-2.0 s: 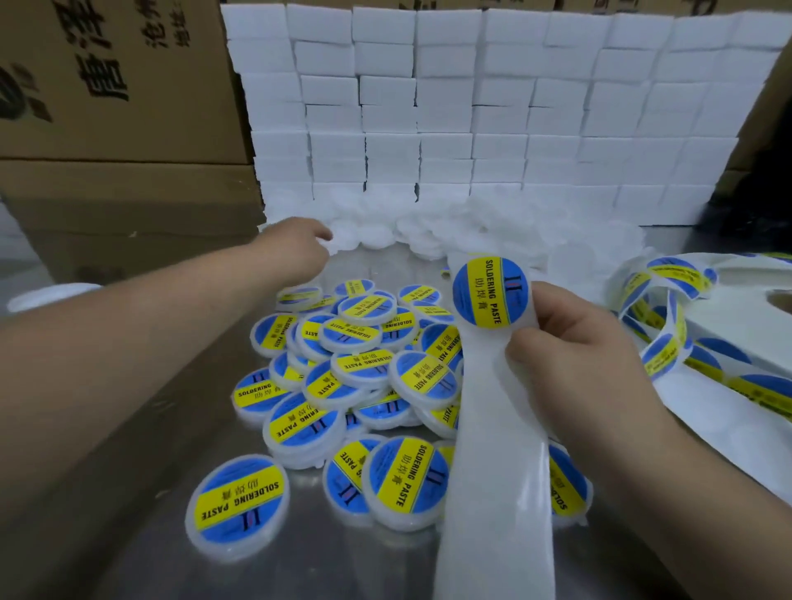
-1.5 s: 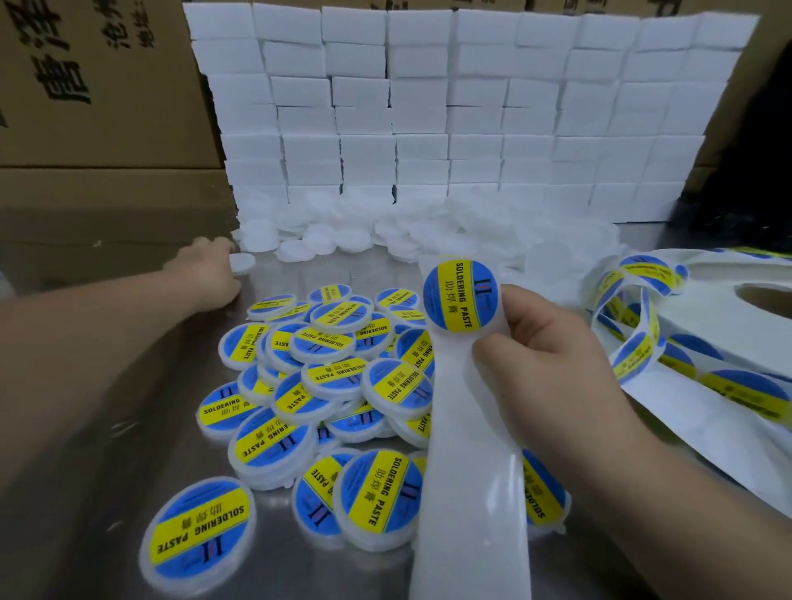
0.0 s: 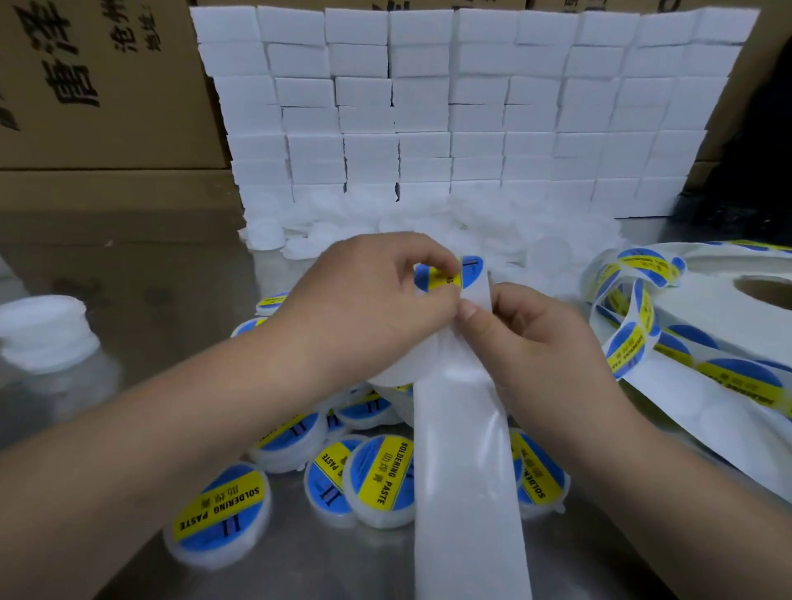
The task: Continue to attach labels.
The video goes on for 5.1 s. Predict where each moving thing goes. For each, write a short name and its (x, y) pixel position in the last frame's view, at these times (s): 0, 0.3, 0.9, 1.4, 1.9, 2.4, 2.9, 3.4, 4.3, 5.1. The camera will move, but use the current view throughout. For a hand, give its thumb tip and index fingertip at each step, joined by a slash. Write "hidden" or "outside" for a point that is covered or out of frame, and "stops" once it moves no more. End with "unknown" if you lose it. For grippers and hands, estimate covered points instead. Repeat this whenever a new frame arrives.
white label backing strip: (468, 445) (465, 447) (487, 443) (497, 423) (505, 441) (509, 444) (517, 440) (488, 452) stops
round white plastic container: (403, 362) (380, 370) (370, 356) (369, 327) (368, 296) (367, 264) (375, 269) (381, 272) (400, 285) (409, 285)
round blue and yellow label: (448, 275) (422, 305) (404, 293) (397, 245) (420, 234) (451, 282) (491, 252) (410, 303) (409, 293) (411, 289)
left hand: (460, 285)/(474, 284) (463, 315)/(492, 294) (459, 306)/(437, 319) (401, 209)/(365, 240) (407, 196)/(325, 262) (448, 289)/(355, 268) (392, 252)/(331, 246) (385, 214)/(418, 232) (434, 286)/(452, 250) (444, 274)/(472, 255)
right hand: (447, 299)/(438, 321) (457, 337)/(419, 318) (454, 333)/(413, 318) (456, 332)/(424, 323) (503, 312)/(462, 282) (483, 275)/(453, 309) (507, 260)/(498, 275) (436, 325)/(427, 325) (447, 331)/(417, 320) (443, 317)/(428, 325)

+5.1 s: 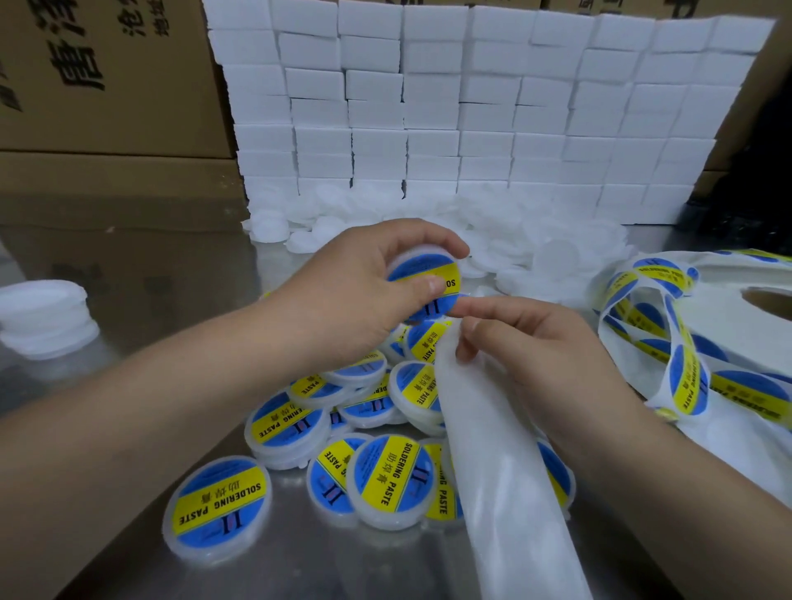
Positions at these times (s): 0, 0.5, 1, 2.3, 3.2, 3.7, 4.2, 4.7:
white label backing strip: (499, 458) (501, 471) (511, 452) (472, 433) (481, 398) (485, 405) (487, 429) (508, 445)
round white plastic container: (423, 283) (451, 333) (396, 292) hidden (375, 322) stops
round blue and yellow label: (426, 288) (456, 332) (397, 292) hidden (376, 318) stops
round blue and yellow label: hidden hidden hidden (468, 271) (478, 293) (477, 291) (472, 287) (465, 302)
left hand: (456, 274)/(487, 256) (480, 264)/(493, 299) (399, 231)/(390, 270) (469, 265)/(499, 198) (449, 259)/(472, 235) (444, 228)/(434, 227) (477, 177)/(498, 200) (495, 322)/(476, 296)
right hand: (453, 317)/(438, 325) (457, 308)/(446, 315) (482, 293)/(462, 330) (451, 328)/(435, 308) (485, 339)/(476, 329) (481, 332)/(475, 327) (480, 343)/(449, 321) (470, 318)/(453, 327)

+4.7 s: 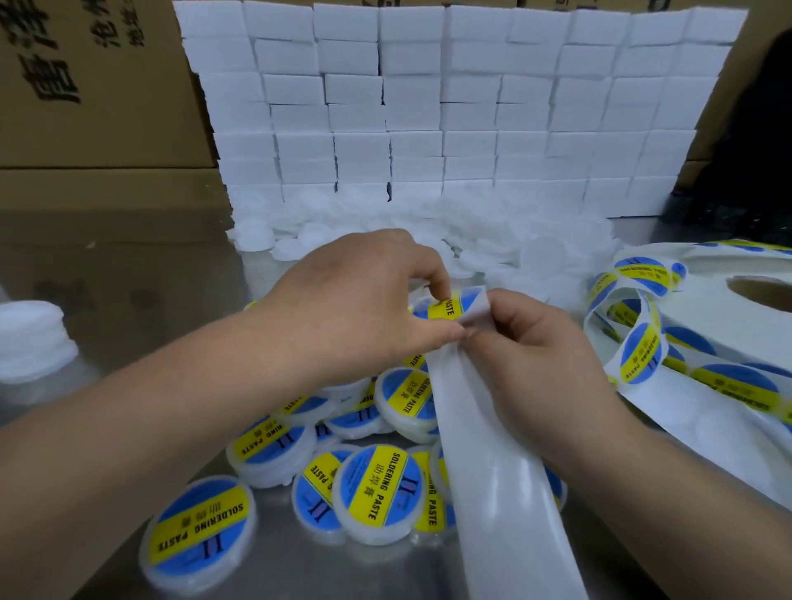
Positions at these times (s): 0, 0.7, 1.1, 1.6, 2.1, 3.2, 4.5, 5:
white label backing strip: (495, 452) (499, 439) (506, 437) (525, 447) (506, 450) (501, 463) (498, 460) (494, 463)
round white plastic container: hidden hidden (377, 250) (359, 235) (403, 270) (415, 300) (429, 304) (435, 334)
round blue and yellow label: (447, 307) (425, 242) (460, 273) (480, 269) (432, 283) (425, 303) (433, 305) (438, 334)
left hand: (476, 326)/(458, 300) (412, 216)/(382, 228) (461, 260)/(399, 239) (380, 243)/(374, 215) (414, 220)/(448, 222) (443, 300)/(453, 256) (458, 302)/(499, 277) (453, 275)/(463, 290)
right hand: (453, 322)/(435, 332) (494, 322)/(462, 277) (495, 284)/(452, 305) (492, 277)/(488, 309) (449, 295)/(438, 300) (447, 303)/(432, 316) (434, 309)/(442, 343) (447, 301)/(440, 335)

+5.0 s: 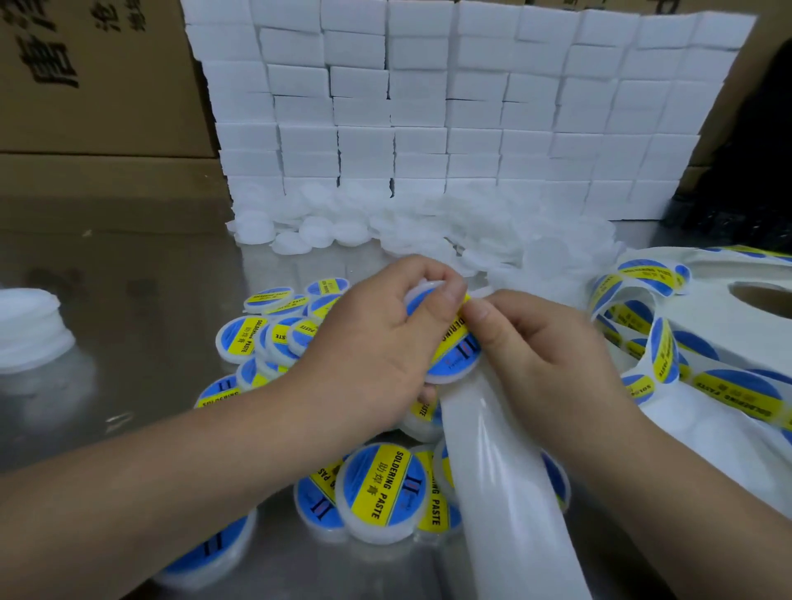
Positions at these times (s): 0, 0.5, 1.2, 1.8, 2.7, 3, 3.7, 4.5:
white label backing strip: (501, 464) (510, 446) (456, 431) (483, 431) (488, 417) (490, 421) (494, 442) (506, 438)
round white plastic container: (443, 333) (388, 307) (394, 326) (401, 346) stops
round white plastic container: hidden hidden hidden hidden hidden (430, 191) (421, 295) (364, 232)
round blue and yellow label: (445, 333) (390, 306) (395, 324) (401, 344) stops
round blue and yellow label: hidden hidden (435, 265) (485, 273) (487, 298) (482, 288) (453, 307) (427, 235)
left hand: (465, 273)/(473, 289) (398, 252)/(388, 283) (425, 249)/(443, 243) (462, 274)/(476, 211) (439, 257)/(440, 213) (434, 166)/(438, 154) (485, 328)/(472, 304) (410, 211)/(399, 222)
right hand: (458, 299)/(448, 334) (506, 278)/(471, 308) (451, 356)/(426, 355) (451, 317)/(440, 296) (480, 329)/(460, 319) (473, 311)/(458, 313) (462, 325)/(443, 327) (512, 322)/(474, 281)

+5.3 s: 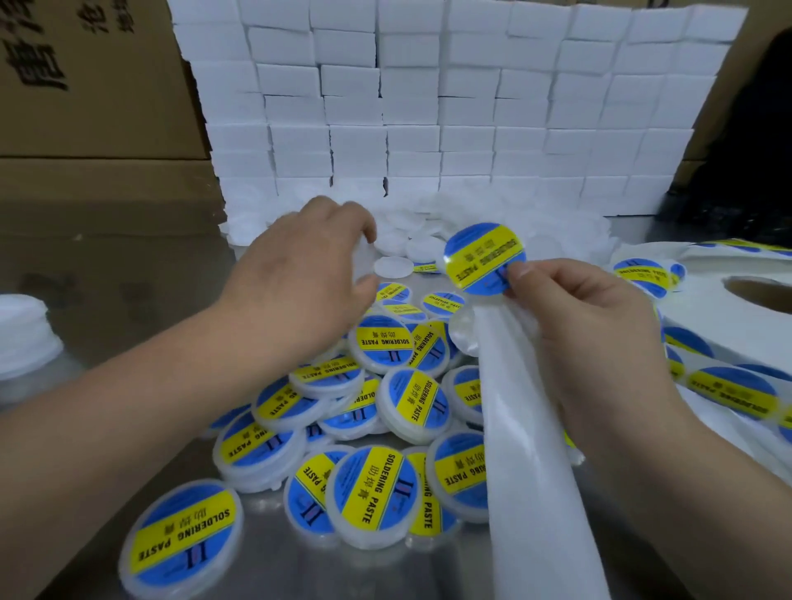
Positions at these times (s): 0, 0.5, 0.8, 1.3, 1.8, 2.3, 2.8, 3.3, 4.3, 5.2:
white label backing strip: (530, 445) (498, 456) (497, 459) (500, 460) (500, 460) (500, 460) (502, 465) (488, 469) (439, 426) (496, 422)
round white plastic container: (363, 259) (395, 270) (403, 282) (408, 284) (411, 288) (415, 287) (447, 307) (439, 325) hidden hidden
round blue and yellow label: (484, 260) (420, 291) (412, 293) (414, 293) (416, 294) (418, 292) (448, 307) (440, 324) hidden hidden
left hand: (385, 267)/(381, 237) (399, 232)/(438, 213) (402, 230)/(444, 236) (435, 281)/(453, 238) (438, 286)/(459, 242) (443, 272)/(473, 242) (450, 245)/(466, 272) (438, 263)/(420, 309) (440, 245)/(478, 262) (364, 201)/(376, 168)
right hand: (497, 256)/(486, 276) (444, 305)/(432, 320) (433, 313)/(413, 300) (435, 311)/(415, 304) (437, 308)/(418, 308) (441, 305)/(422, 324) (500, 266)/(455, 311) (471, 286)/(464, 345) (471, 357)/(413, 312) (503, 307)/(494, 313)

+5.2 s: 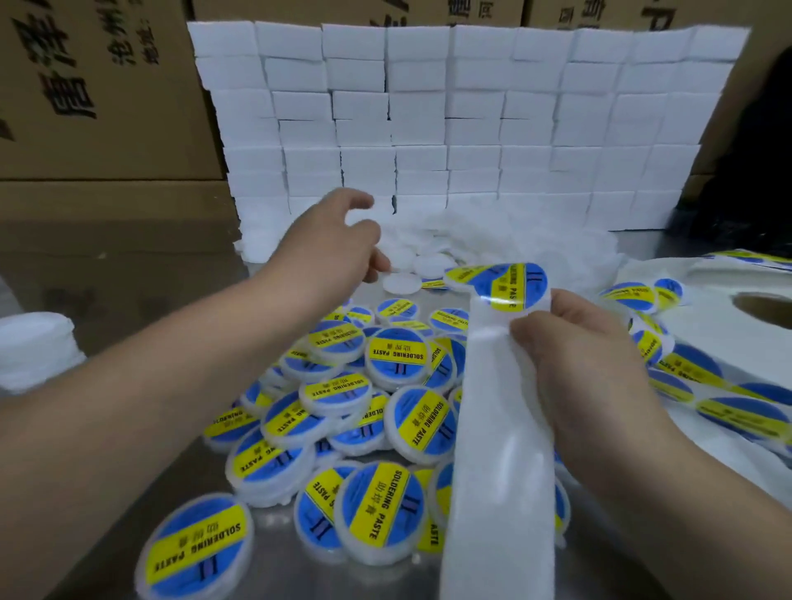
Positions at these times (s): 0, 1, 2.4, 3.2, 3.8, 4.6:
white label backing strip: (501, 439) (484, 442) (516, 459) (494, 465) (492, 466) (488, 450)
round white plastic container: hidden (360, 214) (397, 310) (402, 312) (389, 301) (320, 215)
round blue and yellow label: (511, 286) (481, 293) (484, 316) (469, 323) (471, 319) (462, 328)
round blue and yellow label: (465, 276) hidden (438, 312) hidden hidden (379, 240)
left hand: (373, 223)/(384, 192) (348, 180)/(372, 188) (436, 323)/(435, 308) (455, 340)/(450, 312) (451, 317)/(452, 318) (356, 201)/(355, 220)
right hand: (508, 326)/(498, 332) (487, 344)/(456, 321) (463, 322)/(446, 319) (447, 338)/(434, 337) (455, 327)/(436, 317) (448, 339)/(438, 327)

